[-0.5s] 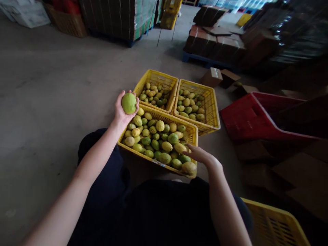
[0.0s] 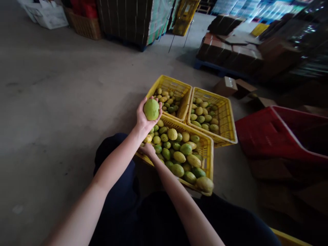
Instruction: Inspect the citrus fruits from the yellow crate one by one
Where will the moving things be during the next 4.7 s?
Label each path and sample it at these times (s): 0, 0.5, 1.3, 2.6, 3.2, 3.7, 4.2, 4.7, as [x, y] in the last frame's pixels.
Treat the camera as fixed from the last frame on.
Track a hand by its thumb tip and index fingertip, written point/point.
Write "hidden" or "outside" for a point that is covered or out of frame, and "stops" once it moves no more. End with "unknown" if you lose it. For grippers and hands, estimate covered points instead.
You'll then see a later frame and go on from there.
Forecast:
round green citrus fruit: [151, 109] [153, 112] [184, 128] [181, 126] [182, 128] [193, 132] [198, 134] [192, 139]
pale cream-yellow citrus fruit: [143, 146] [173, 124] [205, 136] [202, 135] [203, 136] [212, 141] [213, 140] [215, 143]
left hand: [147, 98]/[154, 94] [150, 100]/[157, 98] [186, 115]/[196, 116] [180, 115]/[189, 114] [179, 117]/[186, 116] [190, 120]/[201, 119] [195, 127]/[203, 127] [193, 129]/[197, 128]
right hand: [136, 143]/[142, 148] [173, 124]/[168, 122] [201, 143]/[199, 128] [197, 139]/[199, 132] [211, 134]/[204, 131] [227, 133]/[212, 128] [225, 137]/[216, 131] [222, 140]/[219, 134]

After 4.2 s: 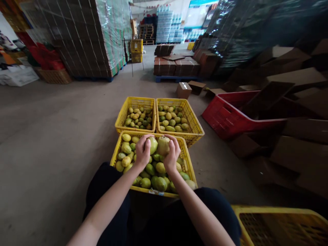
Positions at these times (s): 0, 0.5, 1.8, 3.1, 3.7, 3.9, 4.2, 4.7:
round green citrus fruit: [152, 145] [150, 150] [144, 144] [145, 142] [143, 142] stops
pale cream-yellow citrus fruit: [163, 146] [163, 149] [164, 145] [166, 146] [164, 148] [162, 149] [162, 149] [161, 156]
left hand: [149, 139]/[152, 138] [147, 142]/[150, 139] [141, 137]/[150, 139] [143, 135]/[146, 132] [139, 136]/[141, 132] [137, 136]/[139, 131] [136, 136]/[139, 131] [133, 135]/[137, 134]
right hand: [170, 140]/[165, 137] [167, 144]/[165, 139] [169, 136]/[166, 135] [172, 137]/[168, 133] [167, 140]/[164, 136] [164, 141]/[161, 138] [165, 141]/[162, 138] [163, 146]/[161, 144]

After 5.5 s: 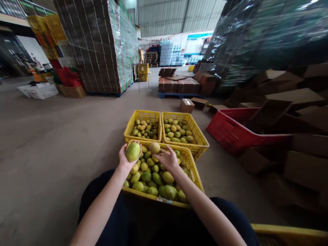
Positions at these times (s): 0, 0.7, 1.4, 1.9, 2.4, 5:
round green citrus fruit: [133, 152] [146, 167] [185, 134] stops
bright yellow citrus fruit: hidden hidden hidden [144, 167] [134, 168] [205, 147]
left hand: [129, 144]/[134, 139] [144, 161]/[145, 162] [166, 133]/[168, 132] [142, 172]/[141, 168] [135, 176]/[136, 166] [195, 198]/[195, 188]
right hand: [163, 147]/[159, 148] [192, 140]/[191, 132] [230, 146]/[232, 139] [214, 148]/[214, 140] [194, 146]/[193, 139] [214, 142]/[202, 141]

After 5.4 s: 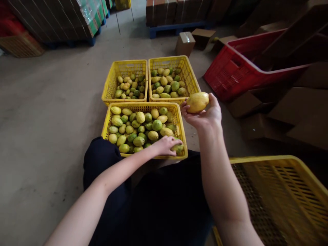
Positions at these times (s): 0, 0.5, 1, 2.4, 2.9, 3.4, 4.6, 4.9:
bright yellow citrus fruit: [197, 103] [192, 103] [170, 100] [149, 109] [149, 110] [147, 106] [143, 106] [143, 108]
mottled pale yellow-green citrus fruit: [177, 146] [164, 137] [144, 97] [124, 111] [122, 112] [122, 108] [121, 107] [119, 110]
left hand: [174, 151]/[180, 144] [165, 146]/[166, 134] [137, 94]/[143, 95] [122, 100]/[134, 99] [121, 98]/[130, 96] [119, 99]/[125, 93] [120, 99]/[123, 94] [119, 96]/[120, 95]
right hand: [210, 93]/[192, 95] [205, 92]/[191, 96] [175, 93]/[170, 95] [141, 115]/[148, 99] [142, 114]/[149, 100] [137, 109]/[146, 99] [137, 108]/[145, 98] [137, 116]/[145, 98]

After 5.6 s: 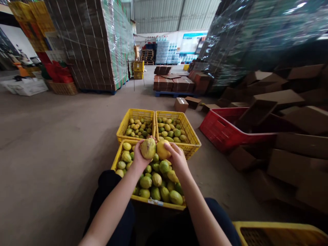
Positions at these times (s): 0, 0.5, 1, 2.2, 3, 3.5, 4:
bright yellow citrus fruit: [163, 149] [165, 148] [166, 150] [167, 151] [167, 152] [168, 154] hidden
mottled pale yellow-green citrus fruit: [148, 148] [147, 144] [147, 144] [144, 142] [145, 146] [145, 149] [124, 143]
left hand: [145, 139]/[149, 135] [142, 136]/[147, 136] [142, 139]/[150, 136] [141, 141]/[147, 135] [139, 137]/[147, 133] [140, 139]/[147, 135] [119, 138]/[123, 135]
right hand: [163, 143]/[162, 143] [169, 140]/[163, 144] [169, 141]/[164, 143] [169, 144]/[166, 143] stops

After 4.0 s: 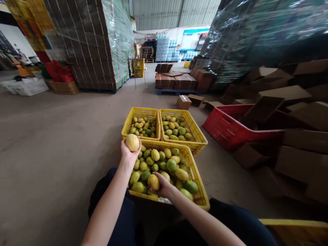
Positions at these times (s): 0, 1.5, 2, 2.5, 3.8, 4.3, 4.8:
mottled pale yellow-green citrus fruit: [132, 143] [161, 153] hidden hidden hidden hidden hidden
oblong yellow-green citrus fruit: [172, 165] [172, 165] [172, 165] [170, 166] [190, 139] [200, 147] [211, 150]
left hand: [127, 138]/[131, 134] [163, 144]/[163, 147] [151, 173]/[149, 170] [143, 175]/[141, 171] [138, 184]/[136, 179] [157, 189]/[158, 179] [152, 173]/[148, 169]

